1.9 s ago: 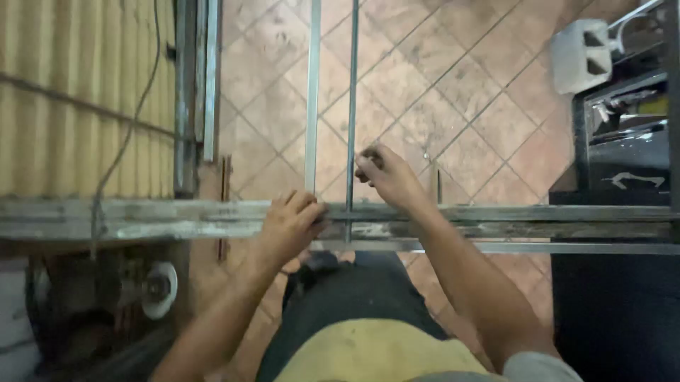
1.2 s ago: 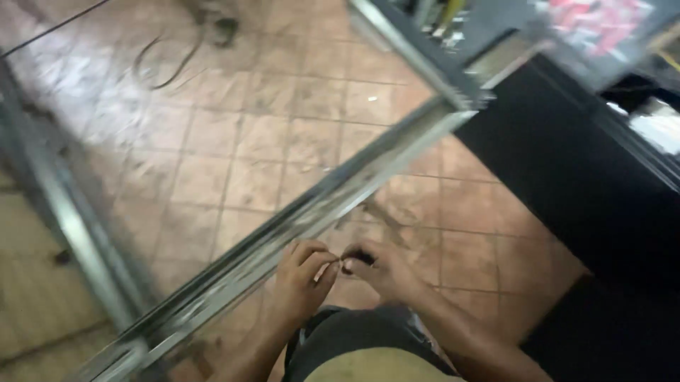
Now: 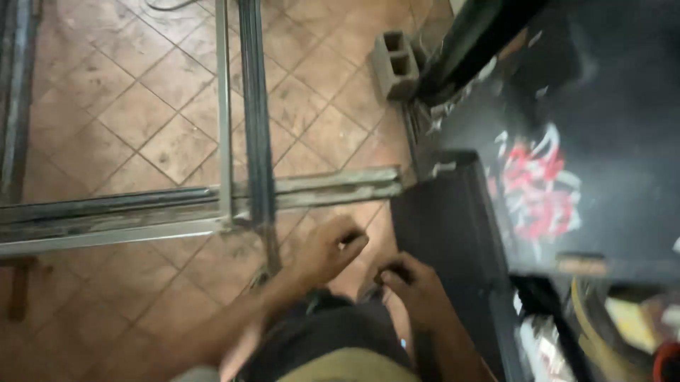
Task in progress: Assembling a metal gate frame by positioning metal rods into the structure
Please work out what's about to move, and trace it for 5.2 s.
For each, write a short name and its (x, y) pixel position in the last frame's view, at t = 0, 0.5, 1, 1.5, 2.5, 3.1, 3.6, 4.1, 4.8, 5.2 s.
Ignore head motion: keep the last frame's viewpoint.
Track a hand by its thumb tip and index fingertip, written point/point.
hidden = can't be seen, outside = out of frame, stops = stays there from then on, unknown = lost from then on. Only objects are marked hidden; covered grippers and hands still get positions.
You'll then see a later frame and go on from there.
left hand: (364, 238)/(360, 242) (412, 159)/(414, 163) (379, 67)/(384, 72) outside outside outside outside outside outside outside
right hand: (384, 276)/(381, 273) (427, 168)/(425, 168) (400, 63)/(402, 67) outside outside unknown

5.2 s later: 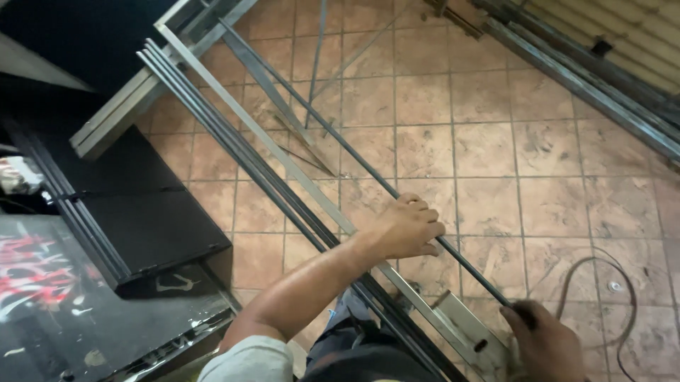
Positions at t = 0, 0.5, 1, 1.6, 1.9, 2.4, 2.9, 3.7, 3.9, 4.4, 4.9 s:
long dark metal rod: (409, 207) (500, 323) outside outside outside outside outside outside outside outside outside
left hand: (438, 255)/(437, 233) (466, 302)/(469, 295) outside outside outside outside outside outside outside outside outside
right hand: (503, 312)/(512, 313) (495, 319)/(500, 310) outside outside outside outside outside outside outside outside outside

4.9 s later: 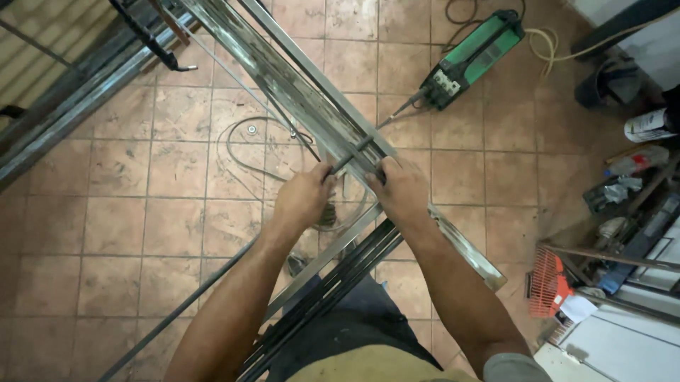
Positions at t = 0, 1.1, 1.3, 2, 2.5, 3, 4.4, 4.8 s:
long dark metal rod: (197, 294) outside stops
shorter metal spacer rod: (292, 76) (176, 179) hidden hidden hidden hidden hidden hidden
left hand: (334, 182)/(333, 172) outside outside outside outside outside outside outside
right hand: (368, 176)/(382, 172) (267, 362)/(264, 355) outside outside (207, 358)/(207, 355) unknown

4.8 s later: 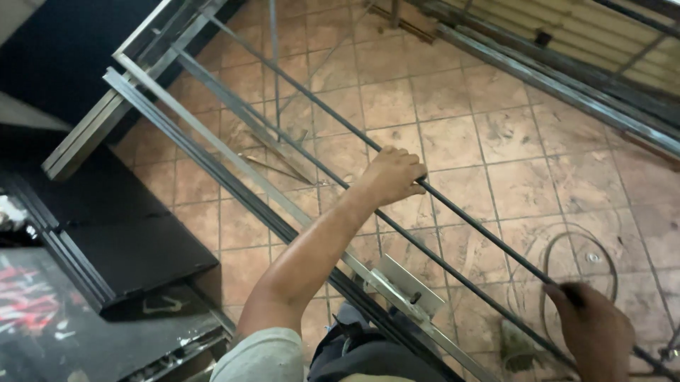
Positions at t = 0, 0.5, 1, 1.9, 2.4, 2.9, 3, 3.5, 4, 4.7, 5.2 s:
long dark metal rod: (452, 206) (493, 256) outside outside (679, 377) stops
left hand: (423, 194)/(420, 178) (493, 295)/(499, 285) outside outside outside outside outside outside outside outside outside
right hand: (548, 287)/(560, 294) (527, 303)/(537, 296) outside outside outside outside outside outside outside outside outside

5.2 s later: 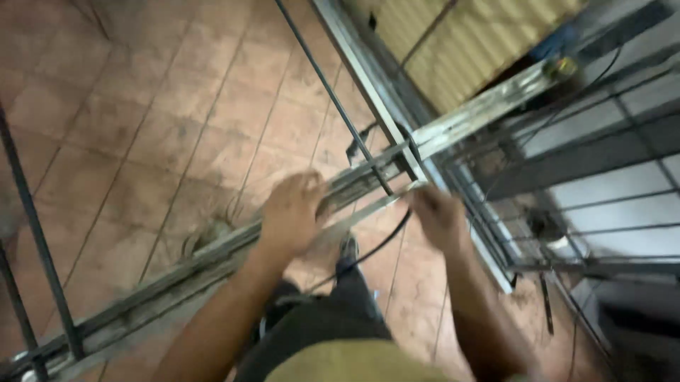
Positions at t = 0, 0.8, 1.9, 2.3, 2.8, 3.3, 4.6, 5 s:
shorter metal spacer rod: (228, 253) (246, 262) (250, 259) (257, 253) (229, 278) (181, 280) (189, 281) (164, 292)
left hand: (333, 211)/(325, 191) (323, 212)/(324, 199) (339, 205)/(329, 203) (322, 222)/(309, 208) (230, 290)/(222, 288) outside outside (67, 293)/(66, 289)
right hand: (404, 200)/(399, 196) (344, 135)/(342, 136) (348, 143)/(347, 137) (361, 193)/(354, 180) (276, 251)/(267, 240) (165, 301)/(159, 285) (161, 302)/(155, 286) (103, 330)/(104, 317)

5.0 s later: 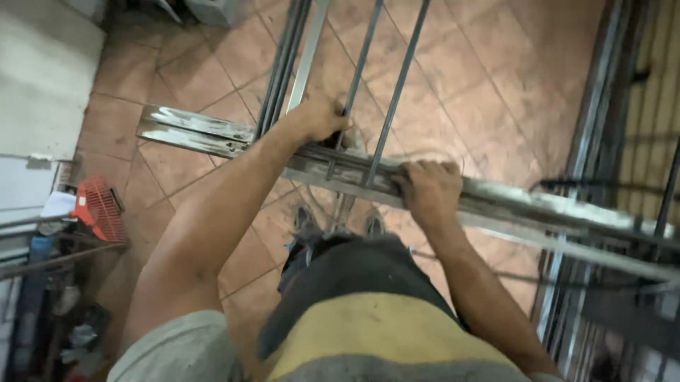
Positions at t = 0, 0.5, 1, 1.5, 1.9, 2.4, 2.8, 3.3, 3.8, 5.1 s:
long dark metal rod: (372, 30) (376, 34) (375, 31) outside outside (381, 28) outside stops
shorter metal spacer rod: (446, 191) (454, 199) (458, 197) (470, 197) (472, 202) (455, 203) (459, 196) (468, 198) stops
left hand: (353, 128)/(342, 122) (362, 139)/(354, 139) (362, 123)/(360, 124) (358, 121)/(357, 120) (359, 86)/(365, 109) (365, 85)/(362, 82) (359, 175)/(360, 154) (384, 192)/(397, 170) (404, 197)/(411, 164) (229, 162)/(232, 154)
right hand: (395, 182)/(404, 174) (395, 176)/(404, 168) (398, 177)/(406, 172) (395, 182)/(404, 171) (395, 181)/(404, 171) (395, 178)/(405, 169) (393, 173)/(404, 166) (400, 173)/(402, 166) (432, 188)/(442, 181) (255, 157)/(256, 153)

